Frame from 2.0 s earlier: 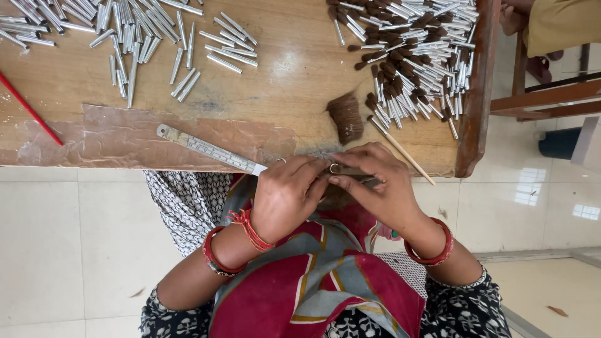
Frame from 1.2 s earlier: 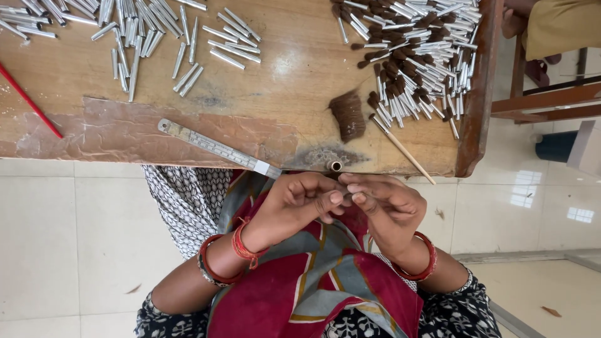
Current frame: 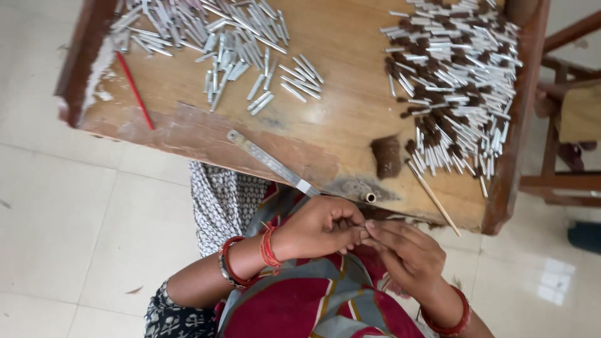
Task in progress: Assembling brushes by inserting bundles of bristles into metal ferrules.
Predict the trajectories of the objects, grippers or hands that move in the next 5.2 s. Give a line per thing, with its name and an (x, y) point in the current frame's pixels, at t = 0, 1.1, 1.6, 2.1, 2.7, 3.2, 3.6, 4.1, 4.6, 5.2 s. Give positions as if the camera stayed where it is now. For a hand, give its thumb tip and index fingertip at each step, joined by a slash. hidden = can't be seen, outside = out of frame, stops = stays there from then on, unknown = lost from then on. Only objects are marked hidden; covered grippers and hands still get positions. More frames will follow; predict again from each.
small tuft of brown bristles: (365, 231) (377, 220) (383, 217) (379, 222) (379, 219) (382, 222) (387, 227) (385, 225) (387, 220) (383, 217)
silver metal ferrule: hidden hidden (373, 217) (372, 225) (369, 216) (372, 218) (371, 217) (374, 220) (373, 215) (367, 206)
left hand: (362, 234)/(362, 235) (257, 85)/(250, 80) (362, 209)/(367, 205) (363, 215)/(364, 212) (360, 208)/(358, 203) (360, 211)/(357, 207) (359, 211)/(356, 204) (362, 214)/(360, 208) (359, 214)/(358, 207) (364, 210)/(366, 199)
right hand: (374, 239)/(373, 225) (390, 222)/(388, 213) (394, 227)/(397, 219) (385, 229)/(389, 219) (382, 224)/(383, 211) (383, 227)/(384, 210) (381, 237)/(395, 203) (387, 232)/(386, 215) (373, 238)/(395, 212) (401, 211)/(413, 200)

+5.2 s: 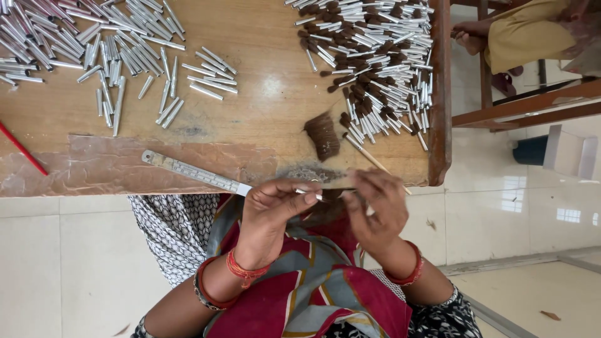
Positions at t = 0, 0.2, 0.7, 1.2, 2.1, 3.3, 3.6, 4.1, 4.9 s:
wooden stick with metal tip: (372, 159) (374, 163) (354, 204) (354, 202) (376, 158) stops
small tuft of brown bristles: (328, 201) (311, 187) (314, 184) hidden hidden (274, 205) (261, 199) (261, 198) hidden
silver metal ferrule: (309, 194) (295, 177) (301, 176) (304, 175) (319, 196) (287, 209) (274, 204) (274, 203) hidden
left hand: (308, 200)/(307, 188) (293, 180)/(294, 171) (299, 179)/(299, 170) (304, 182)/(300, 173) (320, 206)/(316, 196) (255, 219)/(252, 206) (222, 209)/(226, 188) (225, 207)/(231, 186) (325, 149)/(323, 122)
right hand: (345, 190)/(353, 176) (373, 168)/(374, 154) (347, 203)/(343, 192) (352, 202)/(347, 191) (326, 196)/(326, 188) (296, 213)/(286, 202) (283, 210)/(275, 198) (283, 211)/(276, 200) (366, 179)/(348, 168)

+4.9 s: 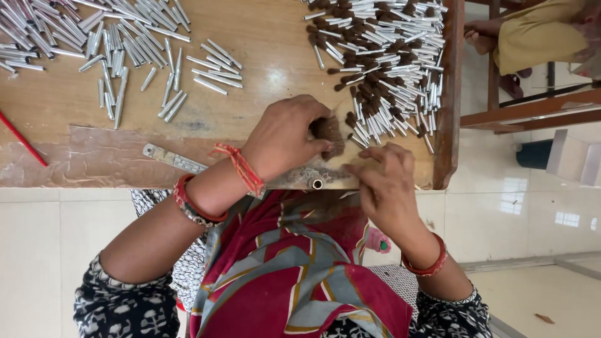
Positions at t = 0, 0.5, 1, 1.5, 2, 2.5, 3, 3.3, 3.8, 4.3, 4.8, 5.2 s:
large bundle of brown bristles: (329, 134) (336, 145) (339, 151) (341, 142) (330, 133) stops
small tuft of brown bristles: hidden hidden (339, 174) (335, 176) (333, 180) (328, 208) (325, 210) (326, 211) (322, 178) (325, 182) (322, 189) (322, 177)
left hand: (326, 145)/(325, 117) (330, 154)/(339, 126) (328, 160)/(336, 123) (331, 154)/(339, 116) (289, 163)/(280, 135) (319, 214)/(320, 203) (325, 215)/(323, 216) (315, 220)/(313, 217) (311, 188)/(317, 174) (307, 196)/(318, 176) (311, 198)/(312, 156) (303, 191)/(298, 156)
right hand: (367, 177)/(349, 164) (363, 188)/(342, 174) (346, 180)/(341, 174) (348, 187)/(342, 181) (348, 193)/(338, 177) (335, 212)/(336, 206) (329, 221)/(329, 206) (340, 212)/(339, 206) (336, 186)/(337, 178) (329, 193)/(331, 169) (325, 199)/(336, 168) (323, 186)/(324, 170)

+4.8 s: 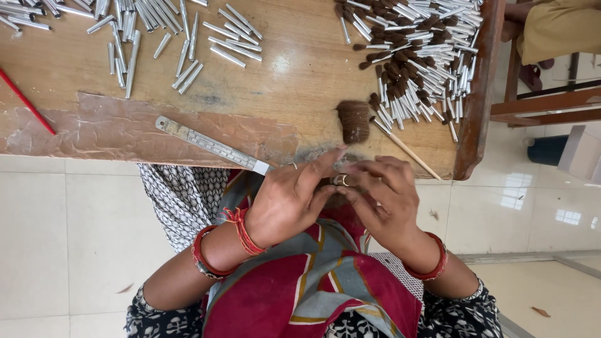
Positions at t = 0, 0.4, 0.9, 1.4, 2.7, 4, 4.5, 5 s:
small brass shaping cup: (342, 180) (342, 166) (345, 167) (343, 165) stops
small tuft of brown bristles: (341, 178) (341, 166) (344, 166) (342, 164) (349, 194) (333, 194) (344, 190) (349, 183)
silver metal ferrule: (161, 45) (161, 45) (161, 45) (161, 45) (161, 45) (161, 45) (249, 116) (338, 189)
left hand: (329, 187)/(336, 143) (322, 179)/(320, 142) (340, 183)/(332, 165) (336, 176)/(333, 161) (338, 193)/(346, 197) (328, 200)/(327, 200) (160, 34)/(151, 31) (326, 184)/(330, 178)
right hand: (343, 189)/(359, 158) (341, 176)/(343, 159) (347, 176)/(345, 158) (349, 177)/(348, 157) (360, 195)/(359, 191) (344, 201)/(340, 193) (359, 187)/(355, 179) (368, 189)/(367, 182)

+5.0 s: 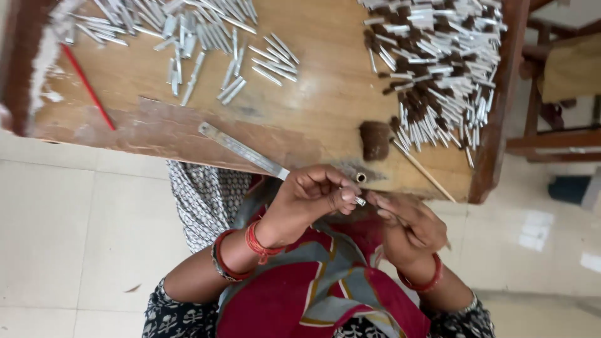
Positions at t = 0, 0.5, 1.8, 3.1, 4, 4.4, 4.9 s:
wooden stick with metal tip: (424, 170) (424, 170) (424, 170) (424, 170) (438, 190) (394, 219) (391, 214)
small tuft of brown bristles: (367, 196) (366, 206) (364, 209) (373, 205) (344, 183) (348, 185) (354, 190)
silver metal ferrule: (357, 199) (359, 209) (355, 205) (358, 202) (328, 169) (331, 171) (342, 180)
left hand: (346, 195)/(350, 190) (350, 200)/(350, 196) (344, 198)/(344, 192) (343, 201)/(341, 194) (323, 174)/(326, 164) (329, 175)/(328, 165) (342, 186)/(338, 177)
right hand: (385, 204)/(384, 196) (373, 216)/(377, 207) (364, 213)/(362, 196) (360, 225)/(384, 195) (428, 187)/(435, 169) (394, 220)/(384, 203) (385, 220)/(375, 200)

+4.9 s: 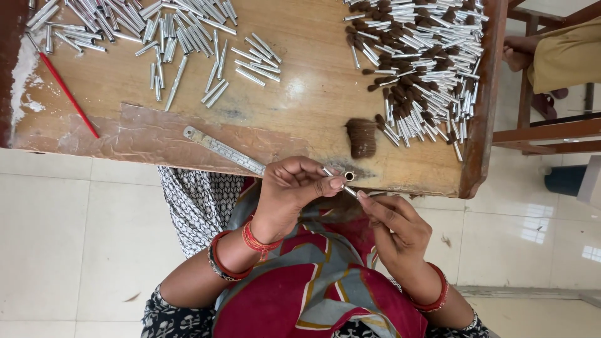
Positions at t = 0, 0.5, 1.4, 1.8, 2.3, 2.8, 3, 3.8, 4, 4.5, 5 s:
wooden stick with metal tip: (380, 208) (417, 176) (409, 165) stops
large bundle of brown bristles: (362, 137) (362, 137) (362, 137) (362, 137) (362, 137) (362, 137) (362, 137) (362, 137) (362, 137) (363, 145) (364, 149)
small tuft of brown bristles: (344, 186) hidden hidden hidden (335, 194) (294, 188) (289, 187) (286, 186) (336, 157) hidden hidden
silver metal ferrule: (332, 177) (335, 169) (350, 193) (351, 194) (347, 193) (304, 194) (299, 192) (297, 191) (348, 164) hidden hidden
left hand: (331, 182)/(327, 173) (331, 181)/(334, 168) (348, 205)/(345, 195) (346, 205)/(345, 196) (325, 221)/(337, 209) (254, 189)/(259, 170) (251, 190)/(259, 169) (268, 187)/(267, 172) (284, 176)/(280, 161) (357, 147)/(364, 129) (361, 160)/(369, 131)
right hand: (375, 214)/(364, 195) (410, 174)/(410, 165) (359, 194)/(362, 187) (364, 191)/(365, 187) (348, 198)/(349, 195) (311, 200)/(305, 186) (308, 200)/(301, 186) (306, 200)/(298, 187) (352, 177)/(349, 161) (384, 194)/(367, 175) (374, 191)/(369, 177)

